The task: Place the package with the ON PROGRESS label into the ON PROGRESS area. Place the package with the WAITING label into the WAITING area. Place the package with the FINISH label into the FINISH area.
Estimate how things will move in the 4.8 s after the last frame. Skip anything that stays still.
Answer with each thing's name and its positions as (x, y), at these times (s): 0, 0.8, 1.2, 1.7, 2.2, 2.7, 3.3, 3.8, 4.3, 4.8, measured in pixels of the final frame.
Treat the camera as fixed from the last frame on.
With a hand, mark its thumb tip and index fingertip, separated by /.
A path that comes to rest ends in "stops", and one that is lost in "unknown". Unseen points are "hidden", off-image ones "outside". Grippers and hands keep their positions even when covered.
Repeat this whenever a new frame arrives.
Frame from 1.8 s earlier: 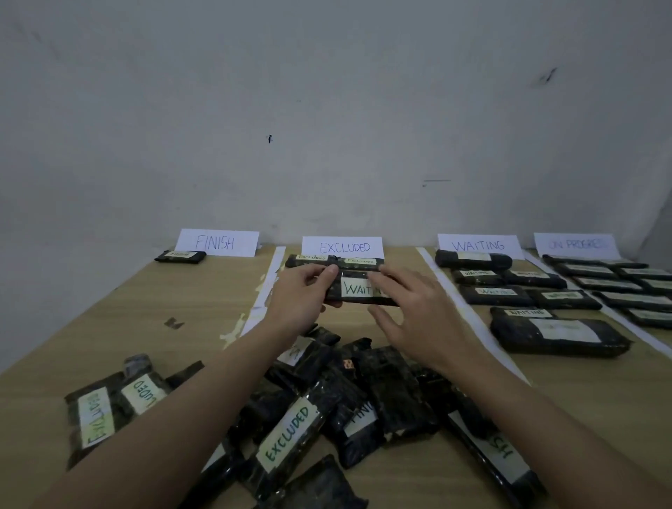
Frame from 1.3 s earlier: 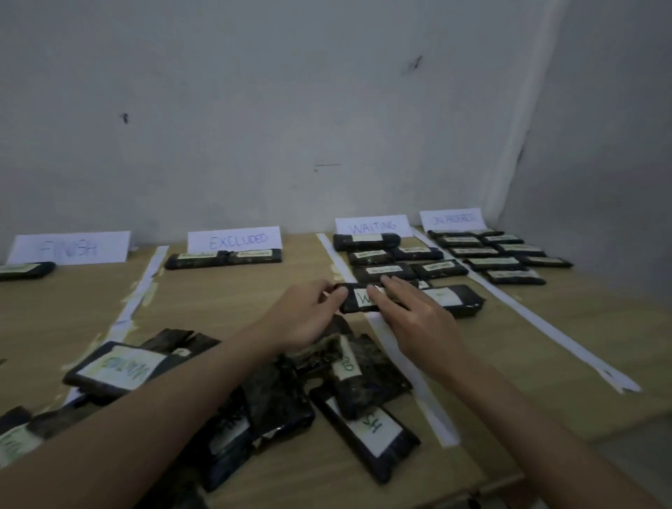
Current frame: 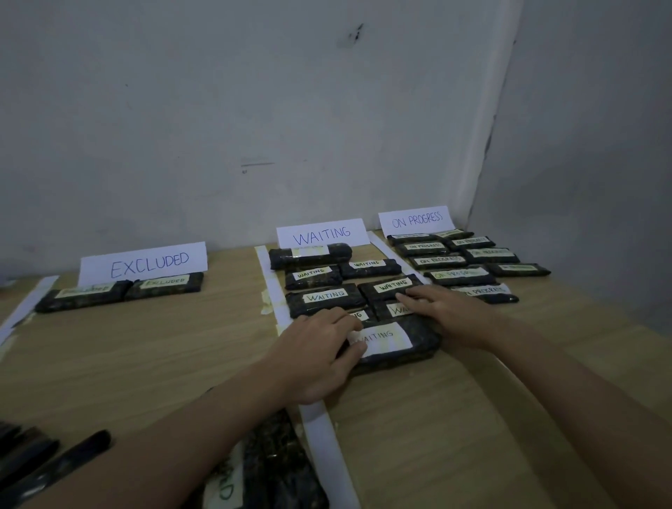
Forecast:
small flat FINISH package: (173, 480) (173, 480) (171, 399) (162, 350) outside outside outside outside stops
thick rounded EXCLUDED package: (229, 474) (229, 474) (229, 474) (229, 474) hidden hidden hidden hidden outside outside
left hand: (372, 334)/(369, 323) (161, 402)/(196, 381) (150, 404)/(176, 375) (112, 344)/(142, 323) outside outside outside outside (111, 421)/(146, 383) (80, 374)/(112, 357)
right hand: (425, 318)/(394, 287) (190, 474)/(177, 429) (191, 355)/(189, 376) (195, 319)/(194, 329) outside outside outside outside (185, 428)/(207, 399) (90, 441)/(90, 354)

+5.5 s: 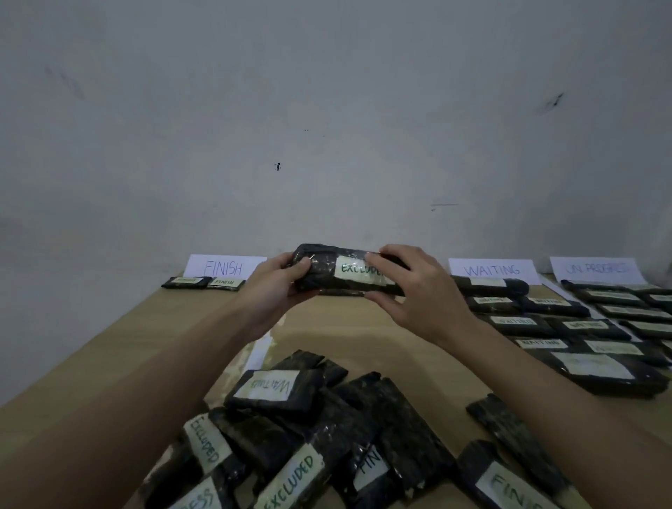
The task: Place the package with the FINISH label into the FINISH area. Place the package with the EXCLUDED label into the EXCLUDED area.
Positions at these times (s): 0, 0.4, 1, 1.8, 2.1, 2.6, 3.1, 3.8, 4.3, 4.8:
thick rounded EXCLUDED package: (352, 270) (318, 283) (322, 299) stops
flat black FINISH package: (299, 362) (299, 362) (299, 362) (307, 319) (329, 296) (337, 323) (268, 295) (178, 299) (185, 297) (185, 297)
left hand: (309, 258)/(321, 253) (275, 294)/(280, 285) (279, 323)/(289, 312) (281, 306)/(291, 296) (294, 283)/(303, 273) (318, 304)/(325, 298) (231, 328)/(234, 314) (190, 330)/(206, 314) (199, 331)/(204, 330) (230, 353)/(250, 333)
right hand: (370, 296)/(371, 258) (326, 294)/(327, 272) (311, 326)/(303, 318) (328, 291)/(319, 291) (353, 267)/(350, 271) (341, 355)/(339, 318) (267, 300)/(268, 282) (170, 298)/(178, 290) (204, 302)/(201, 297) (270, 347)/(238, 351)

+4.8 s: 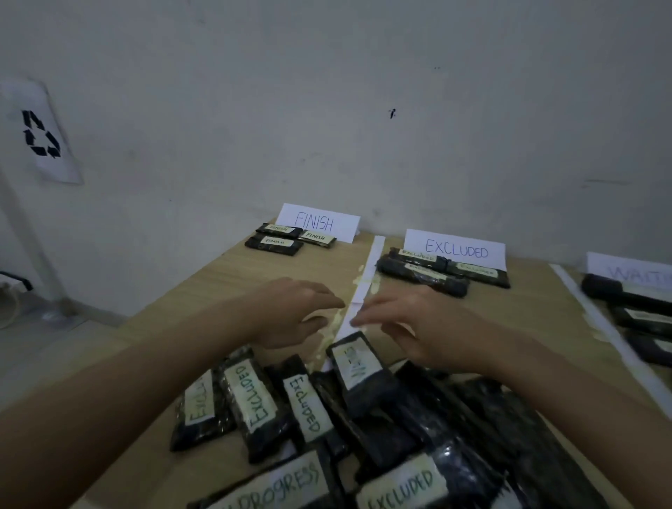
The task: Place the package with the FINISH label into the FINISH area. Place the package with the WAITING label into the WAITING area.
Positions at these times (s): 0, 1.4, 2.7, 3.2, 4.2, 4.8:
black package with wide WAITING label: (359, 369) (453, 274) outside outside stops
narrow black FINISH package: hidden hidden outside outside outside (533, 338)
left hand: (332, 317)/(352, 299) (421, 262)/(430, 247) outside (670, 445)/outside (664, 337)/outside (525, 303)/(530, 315)
right hand: (381, 321)/(346, 318) (513, 308)/(510, 280) outside outside outside (531, 370)/(535, 314)

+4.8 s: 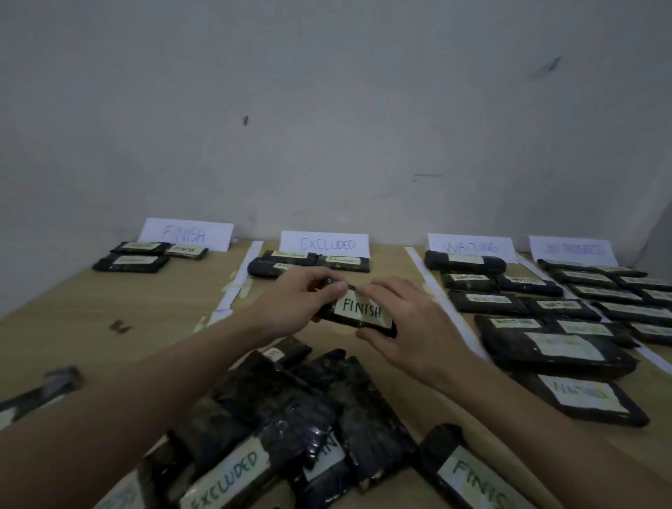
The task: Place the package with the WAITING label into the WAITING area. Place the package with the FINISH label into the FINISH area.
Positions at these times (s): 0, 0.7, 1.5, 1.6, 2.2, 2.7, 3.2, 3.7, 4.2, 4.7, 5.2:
narrow black FINISH package: (359, 309) (191, 260) stops
long slim EXCLUDED package: hidden hidden (80, 391) (80, 391) (105, 366) (85, 377) (87, 279) (242, 265) (334, 236) (376, 274) (378, 277)
left hand: (346, 280)/(354, 289) (174, 314)/(175, 291) (149, 322)/(158, 304) (124, 329)/(134, 320) (68, 378)/(114, 350) (41, 315)/(64, 319) (24, 234)/(56, 239) (203, 299)/(196, 290) (321, 288)/(313, 273) (344, 287)/(344, 279) (271, 298)/(277, 286)
right hand: (358, 336)/(357, 288) (192, 262)/(195, 255) (177, 289)/(168, 292) (163, 302)/(154, 307) (102, 349)/(79, 361) (109, 298)/(96, 297) (113, 313)/(104, 280) (252, 253)/(274, 244) (331, 255)/(338, 232) (373, 275)/(366, 264) (328, 279)/(322, 261)

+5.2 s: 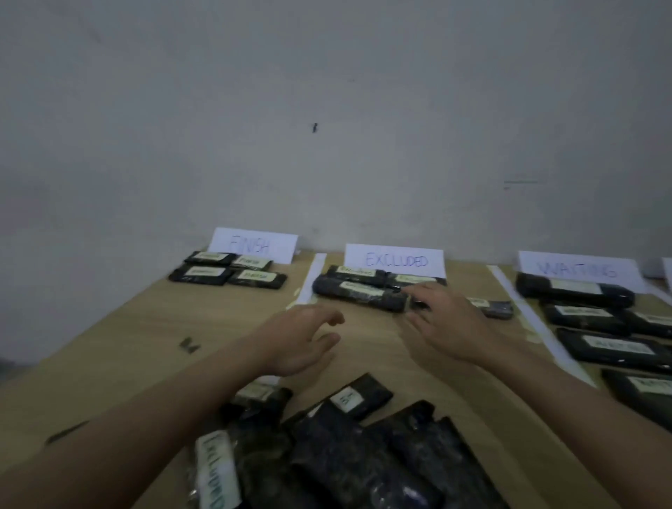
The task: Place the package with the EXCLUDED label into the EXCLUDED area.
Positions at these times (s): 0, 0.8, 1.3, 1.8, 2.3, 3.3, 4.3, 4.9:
short black EXCLUDED package: (257, 396) (244, 396) (288, 290) (320, 314) (350, 311) (343, 315) stops
glossy black WAITING package: (357, 462) (357, 462) (357, 462) (357, 462) (357, 462) (354, 466) (353, 314) (355, 332)
left hand: (342, 329)/(348, 313) (215, 380)/(241, 359) (236, 305)/(248, 293) (275, 296)/(290, 292) (319, 322)/(318, 307) (303, 383)/(323, 371) (299, 327)/(322, 304) (317, 328)/(336, 305)
right hand: (406, 308)/(399, 285) (238, 368)/(238, 347) (292, 303)/(296, 296) (328, 337)/(336, 269) (349, 320)/(347, 293) (331, 443)/(318, 411) (420, 343)/(419, 330) (373, 370)/(378, 308)

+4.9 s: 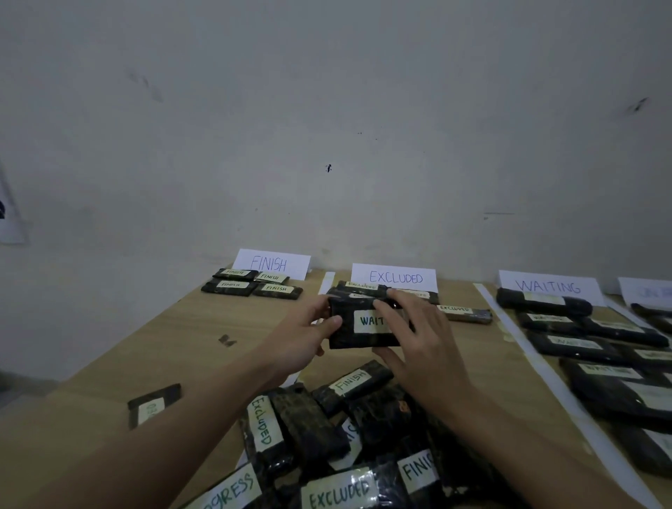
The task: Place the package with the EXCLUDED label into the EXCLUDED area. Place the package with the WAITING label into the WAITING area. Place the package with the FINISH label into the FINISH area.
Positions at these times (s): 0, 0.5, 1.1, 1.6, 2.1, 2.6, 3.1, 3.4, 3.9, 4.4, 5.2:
glossy black WAITING package: (364, 322) (470, 340) outside outside outside outside outside hidden hidden hidden hidden
black package with wide FINISH label: outside outside outside outside outside (575, 454) (457, 363) (338, 329) (227, 303) (209, 296) (199, 302)
left hand: (339, 314)/(352, 298) (455, 323)/(470, 313) outside outside (570, 459)/(590, 440) (555, 432)/(555, 391) (428, 340)/(442, 325) (310, 314)/(319, 299) (188, 336)/(199, 328) (186, 335)/(201, 325) (211, 354)/(232, 343)
right hand: (378, 351)/(382, 301) (482, 381)/(486, 323) outside outside outside/(610, 484) (604, 505)/(578, 416) (472, 397)/(468, 336) (357, 363)/(348, 314) (232, 315)/(233, 289) (212, 307)/(217, 289) (238, 406)/(237, 387)

